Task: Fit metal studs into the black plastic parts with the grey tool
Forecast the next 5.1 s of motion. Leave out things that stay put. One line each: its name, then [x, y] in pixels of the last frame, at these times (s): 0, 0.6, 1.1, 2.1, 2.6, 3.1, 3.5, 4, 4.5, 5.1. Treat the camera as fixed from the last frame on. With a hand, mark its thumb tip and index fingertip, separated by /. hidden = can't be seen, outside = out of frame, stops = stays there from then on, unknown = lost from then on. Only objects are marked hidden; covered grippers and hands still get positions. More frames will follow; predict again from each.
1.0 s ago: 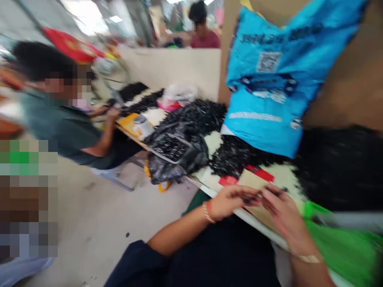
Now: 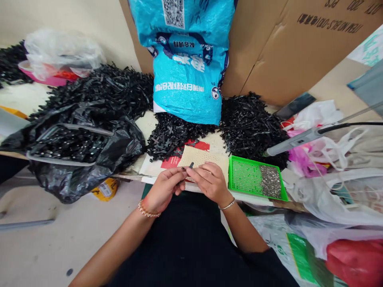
black plastic strip: [189, 167] [190, 168] [192, 168] [193, 175] [177, 164] [185, 165] [194, 175] [198, 180] [198, 175] [196, 172]
black plastic strip: [186, 170] [186, 171] [189, 168] [198, 183] [179, 171] [186, 175] [192, 181] [196, 187] [196, 182] [196, 182]
black plastic cross piece: hidden hidden hidden hidden [194, 142] [195, 146] [197, 160] stops
left hand: [190, 173]/[189, 173] [190, 173]/[189, 176] [192, 172]/[191, 175] [195, 172]/[192, 180] [177, 163]/[174, 172] [184, 164]/[184, 171] [194, 176]/[193, 182] [200, 180]/[199, 187] [201, 177]/[197, 184] [199, 172]/[195, 179]

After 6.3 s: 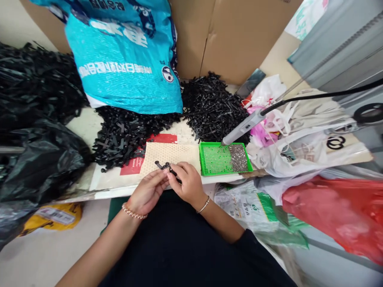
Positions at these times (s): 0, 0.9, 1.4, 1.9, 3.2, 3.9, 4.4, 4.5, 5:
grey electric screwdriver: [242, 128] [238, 146] [235, 147] [236, 146] [225, 126] [212, 122] [245, 137] [239, 144] [235, 148]
black plastic strip: [168, 168] [191, 157] stops
black plastic strip: [175, 175] [192, 165] [192, 166] [192, 166] [191, 166] [190, 167] [192, 164] stops
black plastic cross piece: [163, 166] [190, 152] stops
left hand: [170, 171]/[170, 172] [196, 157]/[190, 158] [196, 157]/[190, 158] [197, 157]/[190, 158] [198, 157]/[190, 159] [197, 158]/[190, 159] [195, 155]/[189, 156] stops
right hand: [169, 176]/[166, 168] [218, 150]/[218, 147] [215, 152]/[216, 149] [218, 150]/[220, 145] [207, 129]/[207, 127] [195, 131]/[196, 131] [222, 138]/[223, 135] [222, 144]/[223, 142] [217, 149]/[219, 147]

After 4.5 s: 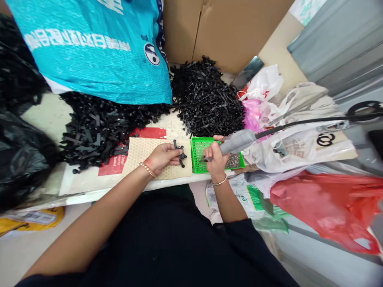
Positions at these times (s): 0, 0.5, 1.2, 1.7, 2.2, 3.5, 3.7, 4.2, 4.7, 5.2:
grey electric screwdriver: [235, 143] [229, 147] [246, 136] [224, 132] [223, 133] [207, 133] [220, 136] [230, 141] [227, 141] [224, 143]
right hand: [215, 141]/[217, 138] [210, 146]/[212, 143] [219, 135]/[218, 130] [202, 132]/[199, 126] [200, 134]/[199, 130] [182, 143]/[181, 139] [197, 141]/[195, 132] [210, 142]/[211, 138] [208, 143]/[209, 139] [205, 144]/[207, 142]

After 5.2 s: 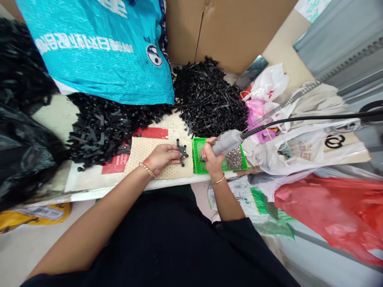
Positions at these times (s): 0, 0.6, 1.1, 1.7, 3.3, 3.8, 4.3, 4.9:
grey electric screwdriver: [225, 143] [243, 139] [225, 128] [224, 129] hidden hidden [220, 140] [233, 126]
black plastic strip: [182, 151] [182, 150] [181, 151] [181, 151] [173, 150] hidden hidden hidden
black plastic cross piece: [180, 147] [180, 147] [180, 147] [180, 147] [173, 143] hidden hidden hidden
left hand: [184, 156]/[182, 151] [185, 156]/[183, 152] [185, 156]/[183, 151] [186, 156]/[184, 151] [184, 149]/[179, 148] outside outside outside
right hand: [206, 145]/[208, 142] [216, 137]/[217, 131] [200, 127]/[200, 125] [200, 127]/[200, 125] unknown

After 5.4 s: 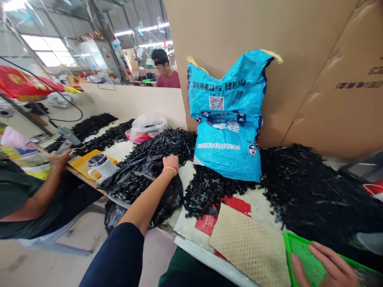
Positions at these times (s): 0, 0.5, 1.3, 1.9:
black plastic strip: hidden [188, 158] [260, 204] [235, 222]
black plastic strip: hidden hidden [309, 227] [242, 245]
left hand: [175, 161]/[177, 162] [191, 163]/[193, 164] [267, 214]/[265, 217] [238, 227]/[239, 231]

